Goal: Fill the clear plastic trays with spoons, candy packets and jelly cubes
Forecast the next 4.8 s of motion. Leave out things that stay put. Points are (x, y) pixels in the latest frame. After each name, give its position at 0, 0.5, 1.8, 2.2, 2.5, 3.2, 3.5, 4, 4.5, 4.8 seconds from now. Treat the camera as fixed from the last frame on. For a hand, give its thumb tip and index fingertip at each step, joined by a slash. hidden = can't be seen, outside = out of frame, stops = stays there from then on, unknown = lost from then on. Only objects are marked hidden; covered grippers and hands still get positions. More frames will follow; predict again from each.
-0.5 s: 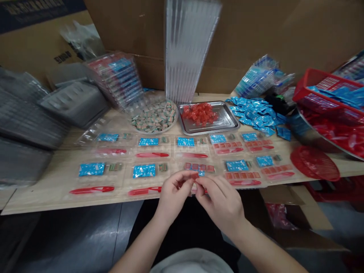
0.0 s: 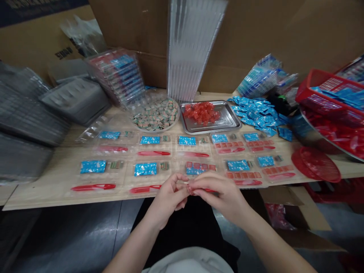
clear strip of red jelly cubes: (200, 168) (195, 164) (191, 150) stops
small clear plastic insert: hidden hidden hidden hidden hidden hidden (196, 169) (208, 169) (206, 172) (207, 181)
left hand: (192, 185)/(186, 182) (181, 186)/(187, 185) (185, 140)/(177, 132) (183, 139)/(187, 138) (176, 145)/(191, 146) (143, 114)/(141, 114) (173, 181)/(180, 179) (207, 178)/(203, 167) (203, 172)/(201, 167) (205, 178)/(203, 173)
right hand: (195, 187)/(189, 183) (186, 161)/(180, 154) (214, 147)/(211, 141) (213, 150)/(209, 142) (189, 163)/(184, 160) (206, 140)/(205, 137) (240, 152)/(237, 146) (220, 166)/(216, 163) (213, 175)/(205, 164) (214, 181)/(211, 176)

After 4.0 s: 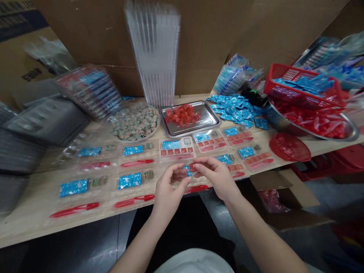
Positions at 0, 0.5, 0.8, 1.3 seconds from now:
small clear plastic insert: (187, 170) (186, 174) (187, 182) (198, 193)
left hand: (186, 179)/(183, 169) (183, 174)/(182, 169) (185, 180)/(184, 175) (183, 197)/(193, 198)
right hand: (196, 166)/(194, 162) (193, 175)/(185, 166) (193, 180)/(191, 176) (215, 158)/(213, 155)

